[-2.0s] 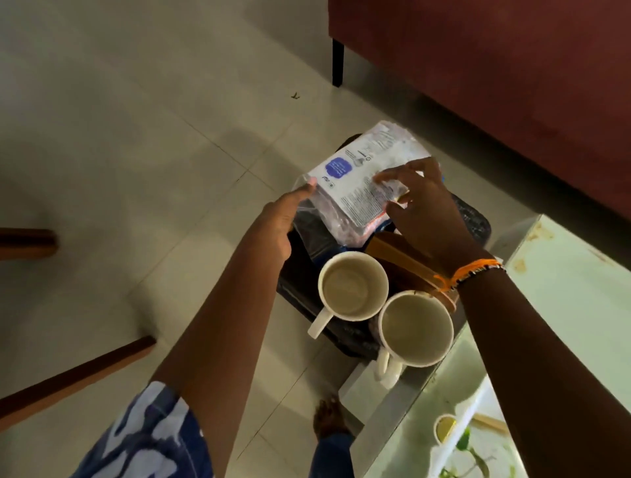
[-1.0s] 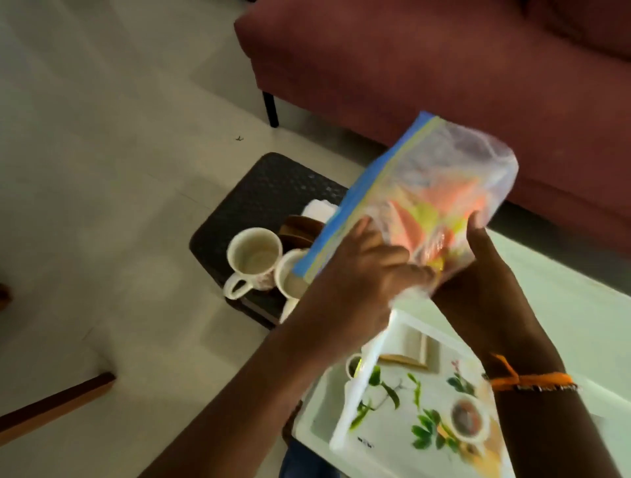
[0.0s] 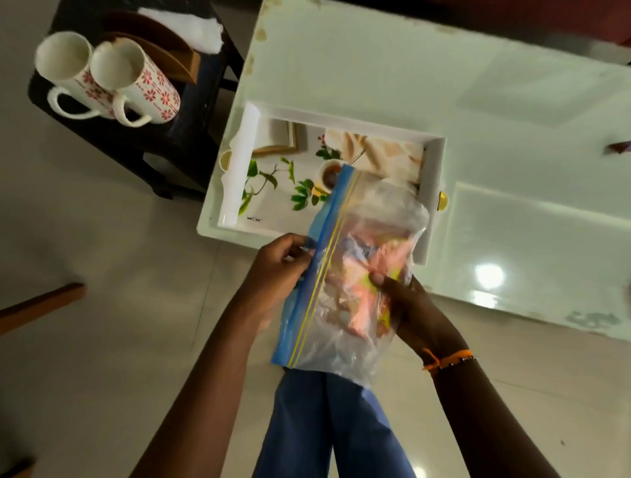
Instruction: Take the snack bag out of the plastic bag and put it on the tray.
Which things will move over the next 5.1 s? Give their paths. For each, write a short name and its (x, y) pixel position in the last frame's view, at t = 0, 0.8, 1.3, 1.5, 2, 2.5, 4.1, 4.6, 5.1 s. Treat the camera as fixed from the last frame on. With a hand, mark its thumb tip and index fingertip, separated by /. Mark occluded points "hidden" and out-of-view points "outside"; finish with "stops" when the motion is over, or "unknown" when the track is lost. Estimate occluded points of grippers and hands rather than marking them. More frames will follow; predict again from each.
clear zip bag with blue seal: (350, 276) (311, 295) (278, 399) (292, 358) (339, 306) (363, 286) (314, 302) (359, 272) (356, 267)
orange Kurkure snack packet: hidden hidden hidden hidden (425, 247) (478, 205) (420, 230) stops
orange Kurkure snack packet: hidden hidden hidden hidden hidden hidden (321, 251) (382, 208) (436, 170)
left hand: (312, 252)/(322, 249) (234, 250)/(234, 206) (206, 302)/(208, 258) (237, 297)/(225, 255) (322, 262)/(303, 231) (340, 259)/(317, 230) (299, 267)/(272, 234) (341, 237)/(309, 207) (334, 249)/(304, 217)
right hand: (369, 276)/(361, 254) (401, 263)/(410, 232) (226, 286)/(230, 306) (247, 285)/(237, 304) (474, 274)/(479, 229) (501, 245)/(510, 220) (323, 294)/(319, 267) unknown

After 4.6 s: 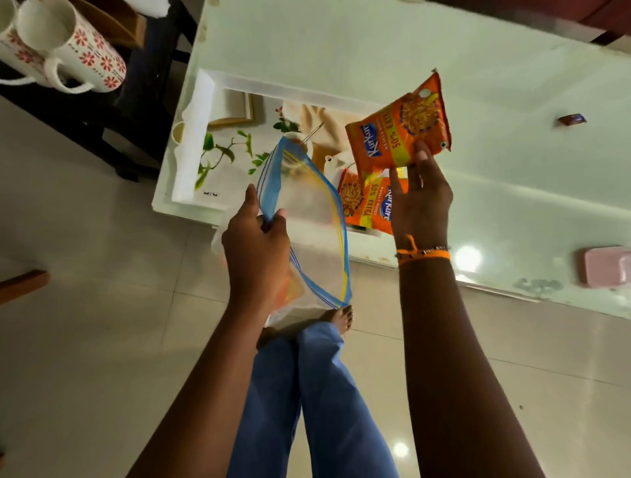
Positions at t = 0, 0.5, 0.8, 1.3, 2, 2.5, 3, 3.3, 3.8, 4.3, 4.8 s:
clear zip bag with blue seal: (294, 237) (290, 233) (260, 255) (184, 301) (241, 226) (260, 198) (243, 229) (212, 283) (180, 291) (202, 259) (169, 270)
orange Kurkure snack packet: (335, 182) (390, 144) (396, 142) stops
orange Kurkure snack packet: hidden hidden (260, 272) (279, 218) (311, 120) (317, 93) stops
orange Kurkure snack packet: hidden hidden hidden hidden hidden hidden (212, 241) (161, 302) (193, 282) (269, 200) (287, 199)
left hand: (280, 205)/(250, 175) (274, 217)/(245, 186) (224, 248)/(196, 213) (135, 295)/(109, 252) (190, 195)/(179, 171) (215, 159)/(203, 145) (191, 209)/(177, 184) (149, 277)/(132, 242) (143, 296)/(120, 257) (164, 264)/(144, 226) (102, 260)/(98, 225)

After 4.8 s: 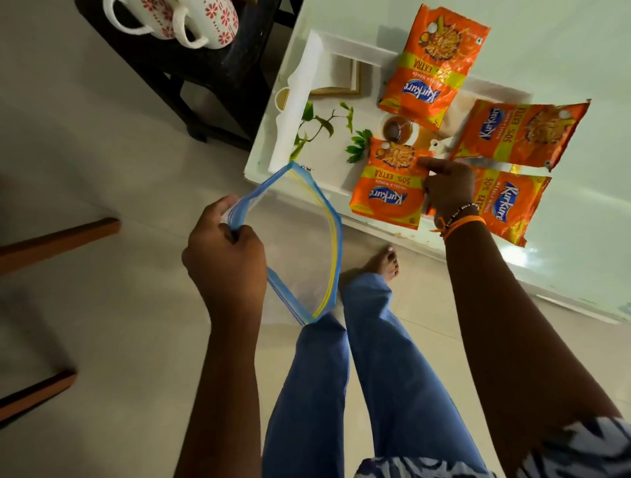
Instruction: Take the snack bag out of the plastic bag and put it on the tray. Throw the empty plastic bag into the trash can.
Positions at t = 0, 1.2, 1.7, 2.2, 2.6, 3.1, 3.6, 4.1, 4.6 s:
clear zip bag with blue seal: (291, 246) (344, 270) (359, 286) (388, 263) (365, 274) (484, 318) outside outside outside
left hand: (234, 229)/(230, 192) (292, 240)/(296, 247) (306, 280)/(295, 210) (308, 211)/(282, 206) (338, 263)/(344, 238) (417, 281)/(430, 268) outside outside outside
right hand: (430, 180)/(421, 161) (407, 263)/(410, 239) (399, 299)/(425, 235) (408, 289)/(408, 286) (385, 284)/(418, 250) (460, 307)/(474, 309) outside outside outside

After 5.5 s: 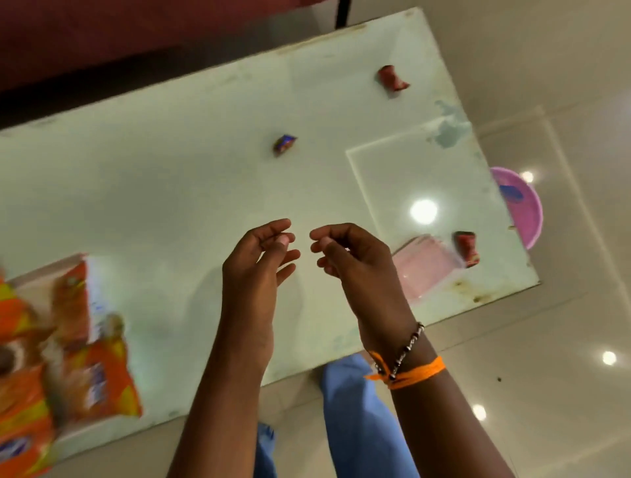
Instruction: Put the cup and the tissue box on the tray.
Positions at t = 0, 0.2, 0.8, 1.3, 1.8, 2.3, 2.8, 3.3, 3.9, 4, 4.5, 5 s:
left hand: (286, 237)/(295, 219) (84, 337)/(87, 319) outside outside outside outside outside outside outside outside outside outside
right hand: (323, 238)/(307, 233) (135, 330)/(108, 332) outside outside outside outside outside outside outside outside outside outside

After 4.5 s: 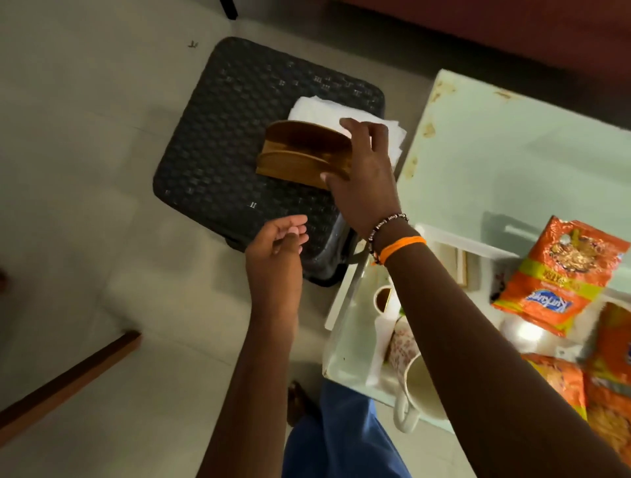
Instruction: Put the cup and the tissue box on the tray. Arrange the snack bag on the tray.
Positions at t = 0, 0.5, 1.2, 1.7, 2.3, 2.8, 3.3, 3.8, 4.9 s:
wooden tissue holder: (306, 156) (385, 230) (448, 306) (457, 321) (458, 334) stops
folded white tissues: (335, 118) (335, 118) (335, 118) (335, 118) (344, 128) (407, 216) (486, 328) (484, 333) (484, 333)
left hand: (291, 228)/(306, 215) (334, 245)/(316, 215) (412, 315)/(409, 299) (421, 314)/(437, 331) (325, 181)/(335, 169) (358, 196)/(349, 187) (436, 322)/(449, 301) (425, 296)/(451, 291) (561, 312)/(564, 296)
right hand: (327, 173)/(342, 121) (420, 258)/(437, 221) (489, 343)/(503, 304) (490, 359)/(499, 310) (375, 134)/(377, 151) (448, 220)/(441, 205) (530, 343)/(534, 326) (566, 357)/(556, 330) (554, 411)/(568, 377)

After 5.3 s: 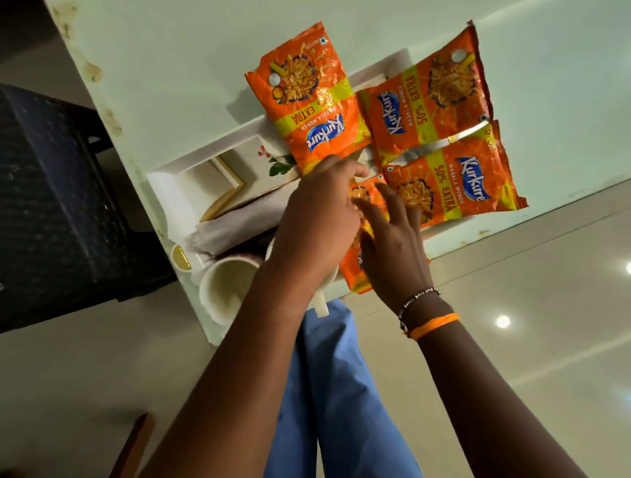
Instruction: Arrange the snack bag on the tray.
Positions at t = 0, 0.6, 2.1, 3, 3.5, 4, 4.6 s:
orange Kurkure snack packet: (452, 182) (464, 181) (458, 178) (472, 148) stops
orange Kurkure snack packet: (362, 235) (371, 224) (372, 225) (387, 206) stops
white printed serving tray: (301, 187) (301, 187) (301, 187) (301, 187) (309, 194) (352, 140) outside
left hand: (339, 187)/(368, 160) (394, 242)/(385, 218) (388, 243)/(386, 204) (238, 351)/(239, 336) (239, 320)/(230, 298) (273, 270)/(263, 256) (366, 129)/(367, 102)
right hand: (364, 229)/(356, 195) (416, 197)/(406, 176) (416, 209)/(407, 166) (460, 238)/(471, 219) (457, 225)/(458, 198) (504, 186)/(502, 158) (613, 39)/(609, 12)

